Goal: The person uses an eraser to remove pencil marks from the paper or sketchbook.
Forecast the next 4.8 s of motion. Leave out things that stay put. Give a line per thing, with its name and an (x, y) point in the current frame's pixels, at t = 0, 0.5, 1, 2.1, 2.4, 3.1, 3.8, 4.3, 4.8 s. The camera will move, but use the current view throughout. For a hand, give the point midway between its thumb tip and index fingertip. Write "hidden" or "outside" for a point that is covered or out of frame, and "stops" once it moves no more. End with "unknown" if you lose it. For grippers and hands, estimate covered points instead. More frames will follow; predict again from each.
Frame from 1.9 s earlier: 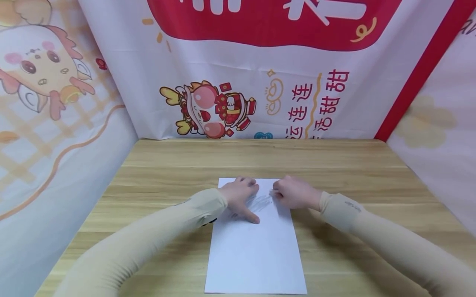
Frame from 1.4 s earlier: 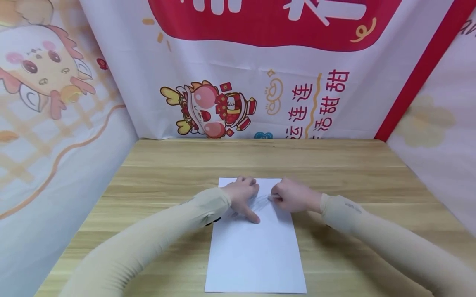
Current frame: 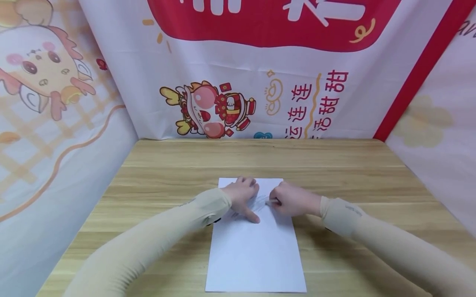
small white eraser: (270, 202) (270, 200) (270, 196) (272, 192) (272, 195) (271, 198) (271, 197) (272, 194) (273, 191)

